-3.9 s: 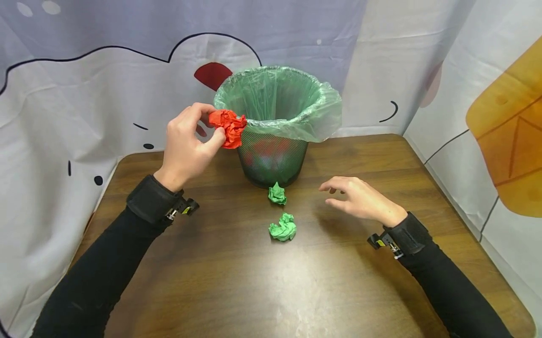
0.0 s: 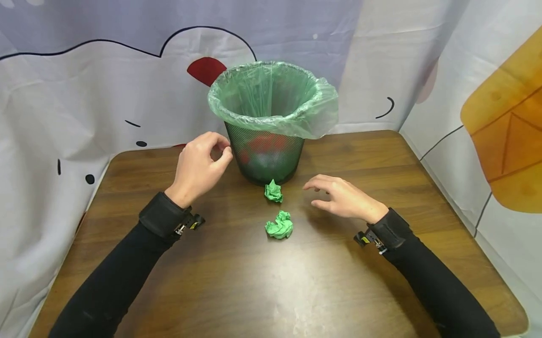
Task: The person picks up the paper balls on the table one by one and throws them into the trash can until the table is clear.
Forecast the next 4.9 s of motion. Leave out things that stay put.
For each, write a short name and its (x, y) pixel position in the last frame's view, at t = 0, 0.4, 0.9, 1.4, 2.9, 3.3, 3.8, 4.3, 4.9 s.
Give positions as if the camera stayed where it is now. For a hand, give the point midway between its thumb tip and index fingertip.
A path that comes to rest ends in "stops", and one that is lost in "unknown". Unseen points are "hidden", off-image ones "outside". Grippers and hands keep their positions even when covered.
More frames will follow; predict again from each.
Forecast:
small green crumpled paper ball: (274, 192) (274, 192) (274, 192) (274, 192) (283, 195) (289, 194) (297, 187) (302, 175) (307, 147)
left hand: (225, 150) (230, 167) (231, 178) (231, 181) (232, 188) (233, 190) stops
right hand: (304, 196) (297, 195) (283, 194) (274, 197) (279, 198) (286, 196) (295, 189) (301, 178) (309, 152)

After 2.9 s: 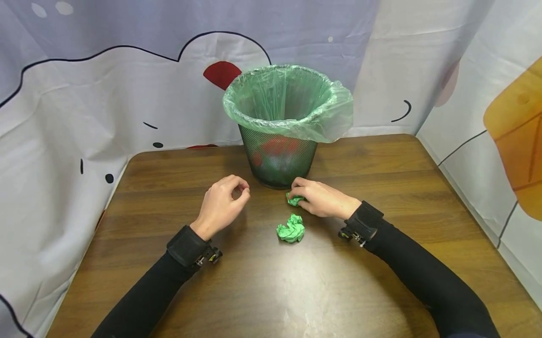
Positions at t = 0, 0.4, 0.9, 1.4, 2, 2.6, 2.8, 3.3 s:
small green crumpled paper ball: (295, 198) (301, 197) (310, 190) (315, 179) (321, 150) (325, 116) (324, 107) (323, 83)
right hand: (290, 201) (298, 199) (307, 193) (314, 181) (322, 155) (324, 124) (323, 113) (322, 87)

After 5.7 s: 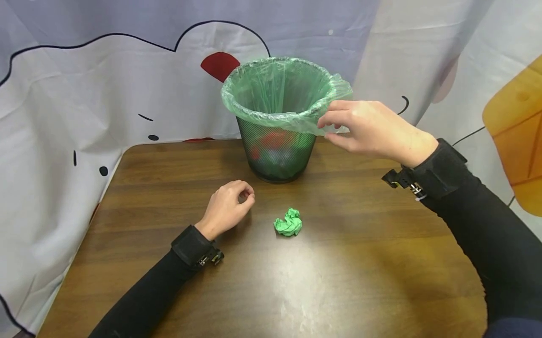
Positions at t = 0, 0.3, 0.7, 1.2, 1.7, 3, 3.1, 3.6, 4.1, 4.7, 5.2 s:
larger green crumpled paper ball: (289, 223) (289, 223) (289, 223) (289, 223) (289, 223) (284, 221) (282, 218) (275, 200) (271, 170) (260, 124) (254, 93)
left hand: (250, 195) (251, 196) (251, 195) (261, 196) (283, 208) (283, 218) (282, 216) (274, 199) (268, 170) (256, 123) (250, 91)
right hand: (321, 134) (320, 150) (320, 166) (317, 176) (317, 179) (317, 184) (318, 185) (318, 189) (319, 190) stops

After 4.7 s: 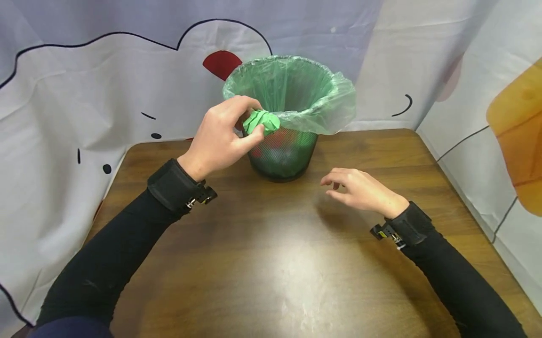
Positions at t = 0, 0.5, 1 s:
larger green crumpled paper ball: (261, 123) (255, 91) (251, 61)
left hand: (258, 121) (252, 90) (248, 61)

